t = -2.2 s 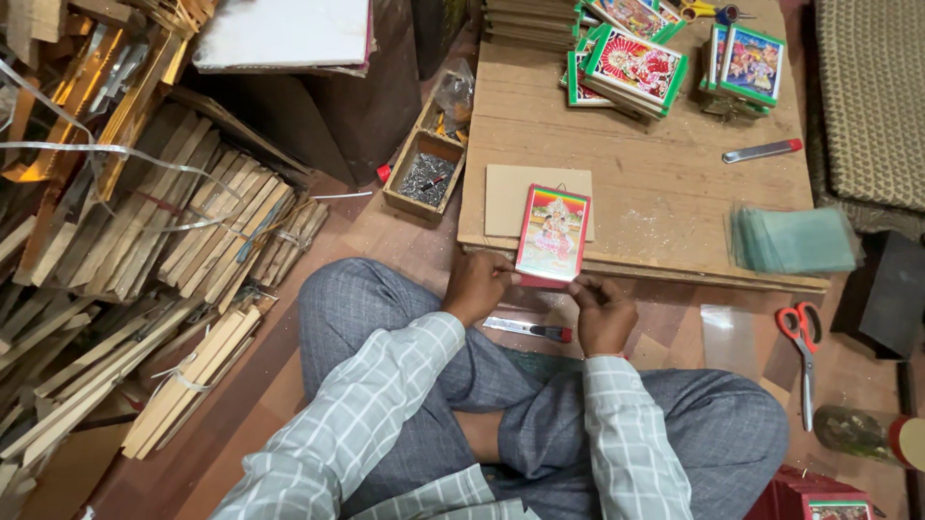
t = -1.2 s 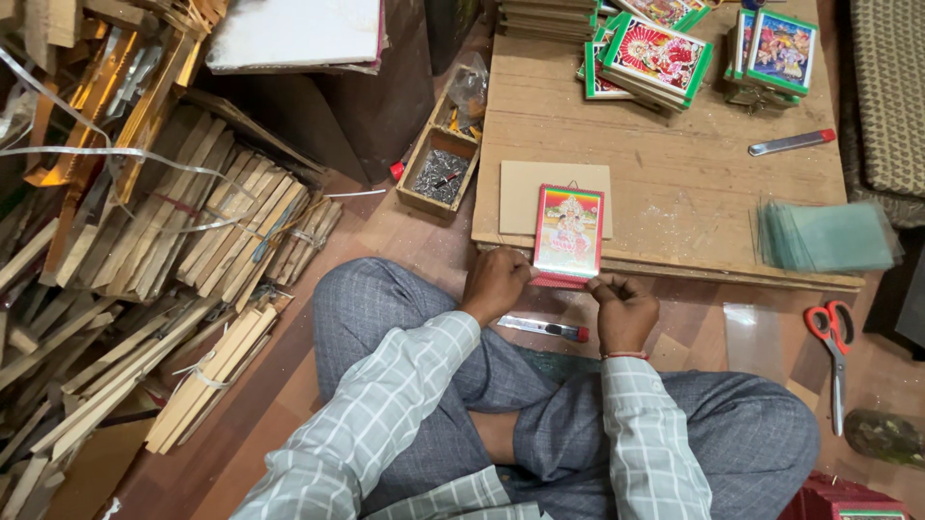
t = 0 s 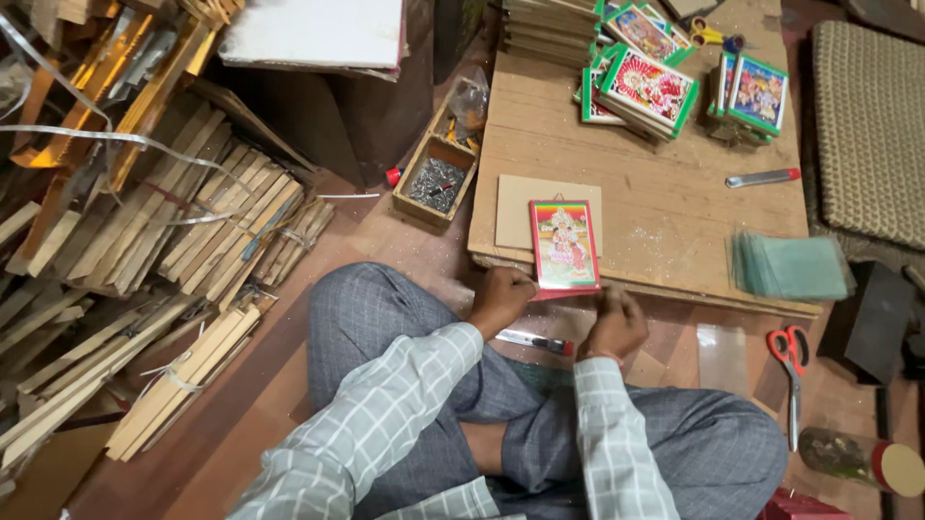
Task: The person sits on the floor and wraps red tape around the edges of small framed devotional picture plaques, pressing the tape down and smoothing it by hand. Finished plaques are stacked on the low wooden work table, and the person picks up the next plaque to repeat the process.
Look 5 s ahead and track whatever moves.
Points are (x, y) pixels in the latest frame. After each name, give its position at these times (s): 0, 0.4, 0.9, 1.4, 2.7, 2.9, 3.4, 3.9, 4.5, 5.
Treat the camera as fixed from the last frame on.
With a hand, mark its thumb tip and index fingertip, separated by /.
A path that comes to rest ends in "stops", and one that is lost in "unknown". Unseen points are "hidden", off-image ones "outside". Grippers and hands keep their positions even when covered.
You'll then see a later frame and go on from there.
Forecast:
red-edged devotional picture plaque: (564, 246) (564, 246) (564, 246) (564, 246) (564, 246) (566, 243) (568, 246) (598, 241) (595, 236) (578, 228)
utility knife with blue and red end: (533, 342) (522, 335) (594, 318) (550, 325) (532, 347) (546, 341) stops
small roll of red tape: hidden hidden hidden hidden (519, 252) (518, 232) (517, 183) (508, 186) stops
left hand: (534, 288)/(531, 292) (537, 284)/(534, 287) (542, 283)/(541, 286) (542, 283)/(541, 287) (521, 255)/(517, 227) (512, 221)/(511, 191) (528, 197)/(511, 159) (537, 216)/(531, 198) (527, 219)/(540, 217) (557, 216)/(558, 206)
right hand: (611, 293)/(610, 288) (531, 336)/(536, 328) (592, 351)/(607, 316) (556, 344)/(557, 302) (550, 334)/(555, 319) (551, 289)/(566, 271) (558, 293)/(597, 291) (594, 280)/(597, 279) (637, 272)/(635, 266) (604, 235)/(606, 223)

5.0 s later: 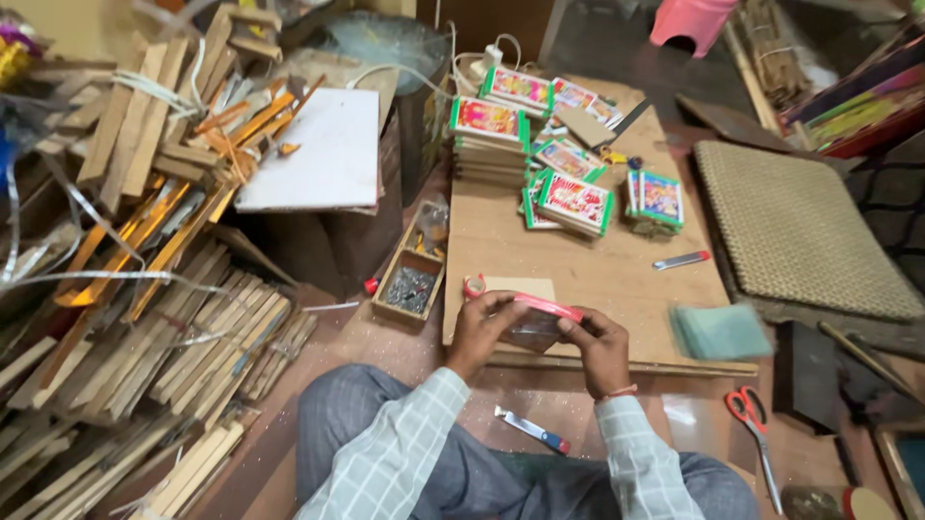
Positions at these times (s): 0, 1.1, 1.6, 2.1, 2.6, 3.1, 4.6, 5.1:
red-edged devotional picture plaque: (539, 316) (537, 332) (531, 332) (535, 329) (539, 333) (533, 328) (590, 410) (598, 416)
left hand: (519, 308)/(520, 299) (530, 311)/(524, 322) (529, 306)/(526, 315) (522, 323)/(521, 312) (524, 330)/(523, 321) (518, 325)/(522, 316) (547, 435)/(553, 429) (558, 448)/(559, 431)
right hand: (563, 321)/(564, 311) (573, 325)/(578, 317) (545, 331)/(544, 318) (548, 327)/(560, 318) (544, 314)/(573, 311) (576, 312)/(561, 308) (666, 397)/(638, 402) (680, 446)/(651, 423)

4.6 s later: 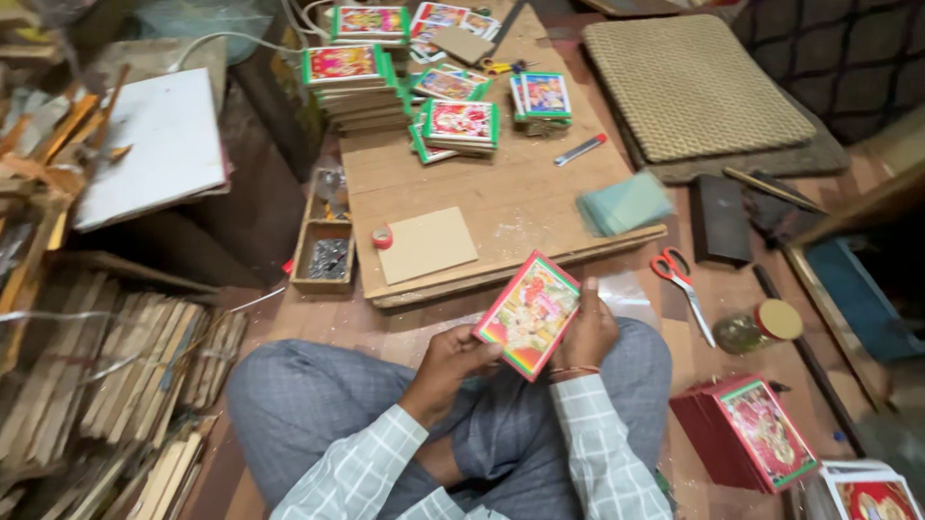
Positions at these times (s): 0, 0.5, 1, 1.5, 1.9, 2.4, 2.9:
red-edged devotional picture plaque: (529, 315) (531, 317) (587, 338) (588, 352) (760, 373) (763, 425) (765, 425)
left hand: (492, 349)/(499, 342) (497, 356)/(498, 341) (550, 384)/(545, 354) (525, 401)/(532, 382) (439, 339)/(438, 324) (428, 345)/(429, 336) (438, 355)/(438, 348)
right hand: (594, 281)/(572, 293) (611, 318)/(583, 308) (633, 329)/(573, 317) (652, 357)/(574, 307) (732, 422)/(800, 346) (761, 468)/(791, 409) (750, 469)/(798, 404)

